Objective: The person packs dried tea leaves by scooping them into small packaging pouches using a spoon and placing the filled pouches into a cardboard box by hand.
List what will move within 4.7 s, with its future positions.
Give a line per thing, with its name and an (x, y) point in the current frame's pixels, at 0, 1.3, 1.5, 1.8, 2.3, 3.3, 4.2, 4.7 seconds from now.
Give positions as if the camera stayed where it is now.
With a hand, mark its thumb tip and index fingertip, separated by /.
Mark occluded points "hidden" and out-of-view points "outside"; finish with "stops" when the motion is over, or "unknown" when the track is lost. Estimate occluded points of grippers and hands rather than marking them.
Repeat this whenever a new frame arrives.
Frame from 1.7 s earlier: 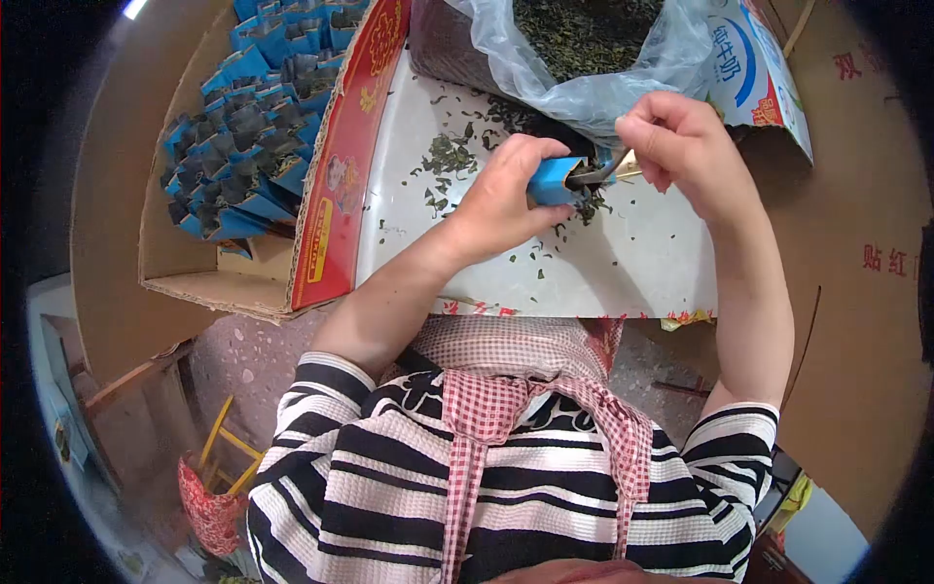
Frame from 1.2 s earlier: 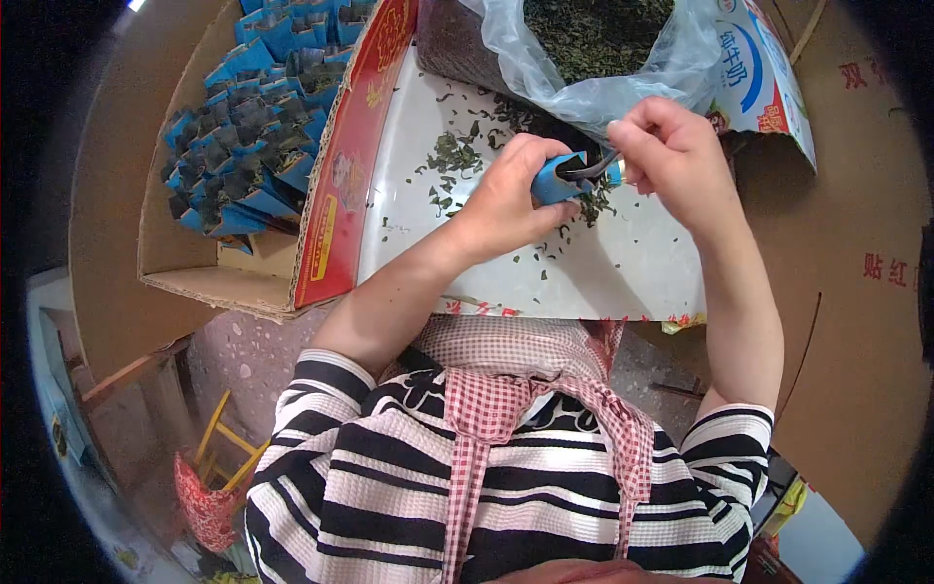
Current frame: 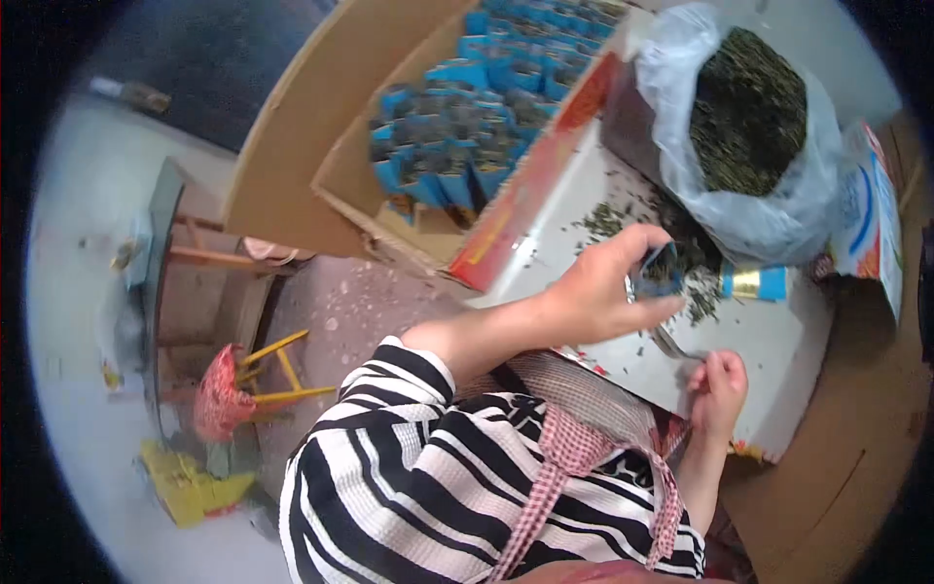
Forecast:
metal spoon: (673, 347) (673, 345) (673, 346) (672, 346) (677, 349) (686, 355) (745, 298) (724, 298)
small blue tea pouch: (658, 273) (381, 179) (387, 182) hidden hidden hidden hidden hidden
small blue tea pouch: (756, 282) (756, 282) (756, 282) (756, 282) (756, 282) (778, 337) (656, 308) (705, 269)
left hand: (667, 312)/(665, 246) (401, 190)/(376, 149) (400, 194)/(380, 146) (398, 198)/(377, 147) (724, 347)/(739, 317) (751, 342)/(779, 307) (630, 323)/(645, 283) (683, 279)/(699, 243)
right hand: (710, 354)/(709, 356) (713, 355)/(711, 359) (712, 356)/(711, 360) (704, 361)/(702, 362) (697, 364)/(696, 366) (696, 369)/(694, 369) (741, 335)/(745, 328) (725, 322)/(724, 319)

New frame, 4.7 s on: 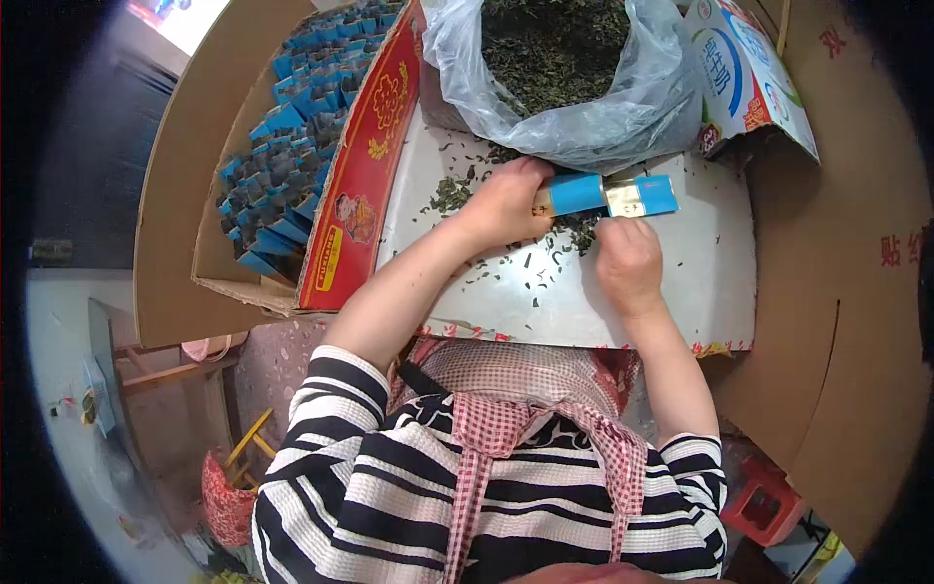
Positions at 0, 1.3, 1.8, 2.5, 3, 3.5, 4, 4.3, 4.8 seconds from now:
metal spoon: (595, 215) (631, 213) (587, 179) (553, 199) (621, 277) (598, 229) (601, 216) (598, 211) (643, 216)
small blue tea pouch: (566, 196) (537, 204) (539, 208) (535, 205) (544, 209) (562, 193) (563, 208) (536, 208) (543, 209)
left hand: (546, 215)/(549, 173) (529, 236)/(521, 180) (526, 237)/(524, 184) (527, 238)/(518, 186) (528, 241)/(523, 189) (546, 219)/(543, 174) (550, 237)/(549, 191) (538, 240)/(527, 195) (537, 248)/(529, 191)
right hand: (608, 238)/(604, 235) (661, 221)/(657, 219) (617, 193)/(619, 189) (588, 273)/(579, 245) (648, 280)/(652, 279) (620, 220)/(620, 224) (608, 199)/(608, 199) (621, 221)/(619, 222) (667, 226)/(667, 222)

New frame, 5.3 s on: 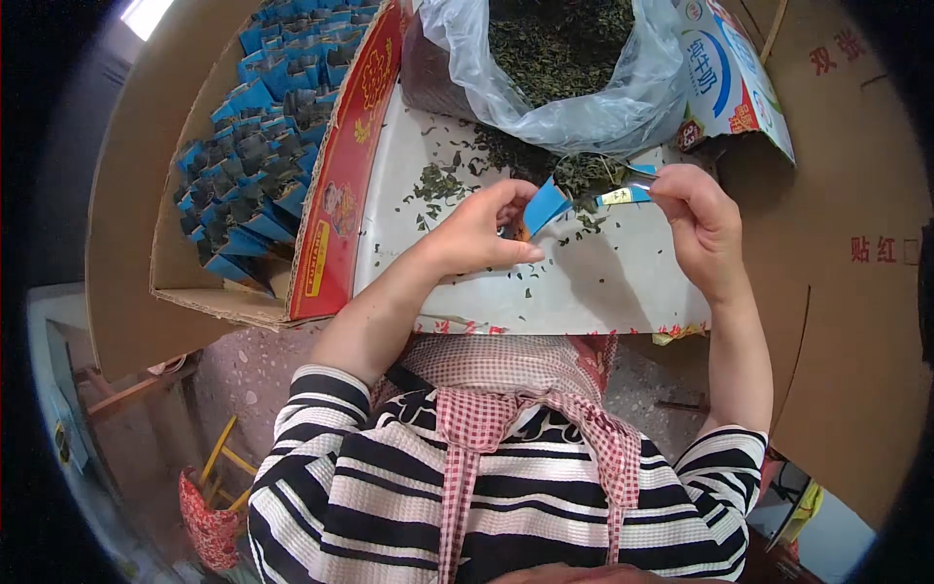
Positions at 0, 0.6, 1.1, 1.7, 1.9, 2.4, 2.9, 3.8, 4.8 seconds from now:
metal spoon: (630, 171) (590, 177) (583, 199) (610, 238) (584, 262) (549, 284) (549, 283) (547, 284) (559, 292)
small blue tea pouch: (540, 210) (532, 210) (532, 211) (523, 202) (523, 197) (512, 194) (495, 227) (164, 244) hidden
left hand: (540, 258)/(540, 200) (537, 253)/(539, 195) (531, 252)/(532, 189) (531, 236)/(523, 181) (537, 236)/(523, 175) (539, 234)/(518, 167) (522, 280)/(483, 181) (179, 234)/(145, 227) (628, 242)/(629, 212)
right hand: (661, 195)/(659, 188) (654, 228)/(650, 210) (635, 258)/(631, 238) (643, 264)/(645, 258) (618, 282)/(618, 275) (586, 298)/(582, 294) stops

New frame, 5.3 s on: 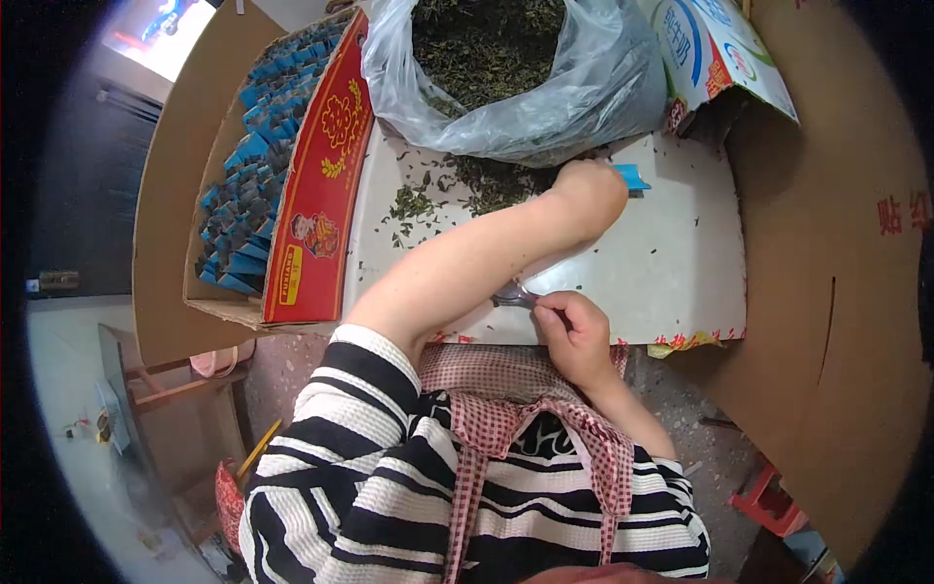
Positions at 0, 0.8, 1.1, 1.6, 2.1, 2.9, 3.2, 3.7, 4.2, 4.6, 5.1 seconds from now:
metal spoon: (518, 298) (522, 289) (546, 280) (554, 277) (553, 278) (574, 272) (571, 273) (553, 281) (561, 274) (536, 299) (597, 229)
small blue tea pouch: (625, 178) (405, 320) (431, 286) (416, 284) (474, 195) (519, 214) (507, 220) (518, 241) (505, 249) (509, 287) (433, 199)
left hand: (598, 201)/(598, 188) (385, 328)/(397, 306) (411, 289)/(420, 272) (393, 286)/(401, 271) (439, 208)/(444, 196) (492, 232)/(493, 221) (475, 232)/(480, 212) (483, 259)/(501, 222) (470, 258)/(478, 213) (495, 304)/(505, 261) (434, 220)/(422, 189)
right hand: (541, 309)/(543, 304) (558, 308)/(559, 299) (587, 305)/(590, 296) (593, 303)/(596, 294) (592, 305)/(594, 296) (613, 304)/(615, 293) (612, 305)/(613, 294) (588, 308)/(592, 296) (595, 311)/(596, 306) (561, 295)/(562, 290) (622, 254)/(625, 252)

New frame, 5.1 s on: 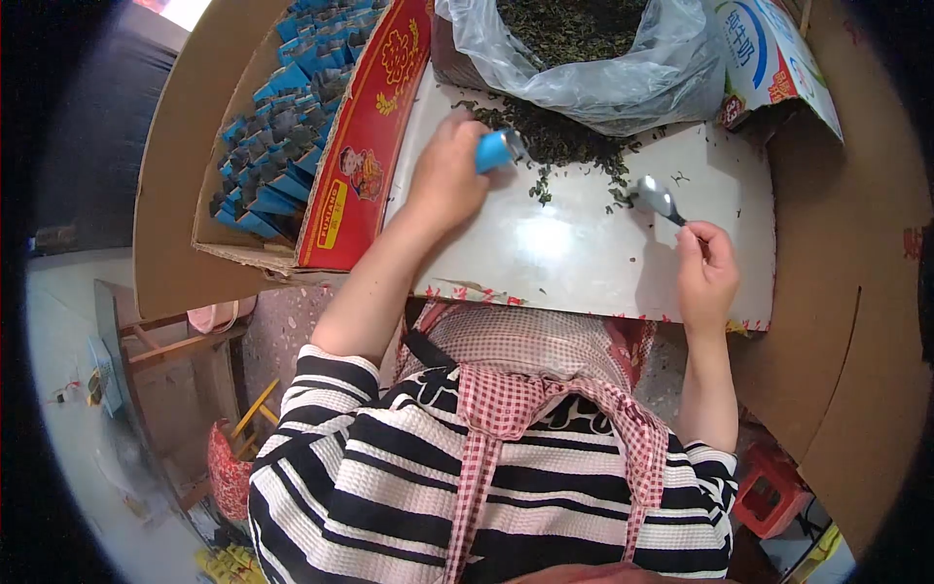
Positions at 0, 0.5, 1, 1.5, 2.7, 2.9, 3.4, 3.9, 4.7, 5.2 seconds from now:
metal spoon: (664, 204) (619, 179) (616, 178) (643, 177) (582, 109) (589, 55) (597, 36) (569, 24) (618, 125) (604, 158)
small blue tea pouch: (495, 150) (568, 147) (576, 154) (544, 150) (531, 148) (536, 150) (542, 155) (539, 151) (530, 146) (539, 160)
left hand: (496, 172)/(488, 138) (565, 162)/(551, 133) (586, 176)/(575, 139) (551, 165)/(538, 128) (536, 165)/(520, 125) (538, 166)/(524, 126) (540, 167)/(533, 132) (538, 162)/(528, 130) (548, 166)/(528, 126) (543, 178)/(533, 133)
right hand: (686, 232)/(688, 231) (625, 218)/(624, 216) (624, 195)/(625, 192) (666, 193)/(665, 185) (635, 72)/(639, 88) (628, 28)/(632, 39) (603, 37)/(603, 37) (574, 18)/(573, 16) (663, 132)/(660, 125) (641, 153)/(642, 152)

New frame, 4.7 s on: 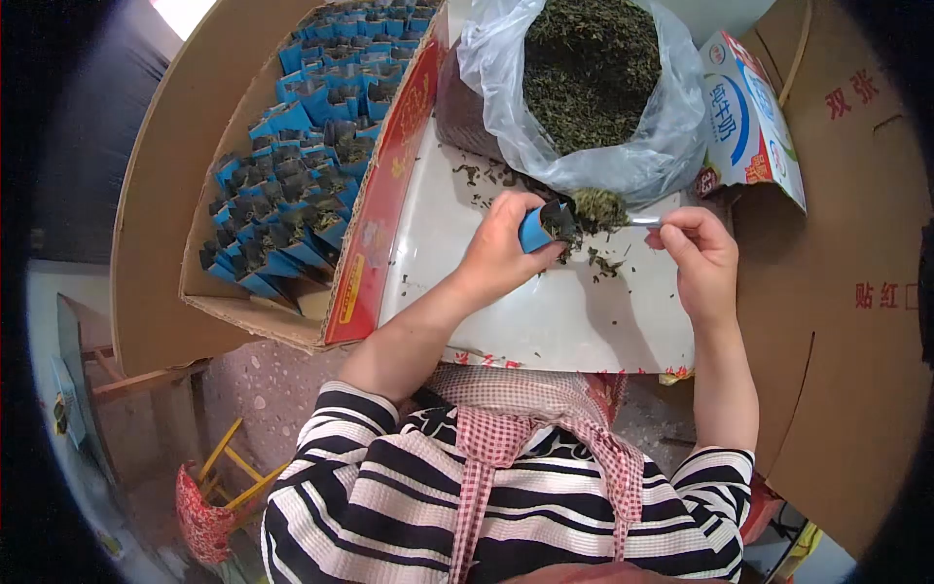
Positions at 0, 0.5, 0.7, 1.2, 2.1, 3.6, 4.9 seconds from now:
metal spoon: (628, 220) (616, 252) (594, 249) (610, 233) (574, 258) (583, 226) (605, 281)
small blue tea pouch: (541, 228) (547, 240) (554, 247) (550, 240) (531, 215) (540, 236) (252, 268)
left hand: (555, 246)/(542, 209) (547, 255)/(546, 216) (553, 260)/(553, 221) (558, 257)/(548, 217) (541, 229)/(523, 200) (561, 261)/(545, 214) (331, 297)/(223, 228)
right hand: (666, 230)/(664, 223) (648, 251)/(648, 249) (624, 232)/(628, 233) (647, 215)/(648, 222) (606, 253)/(604, 256) (624, 284)/(621, 263) (628, 308)/(629, 299)

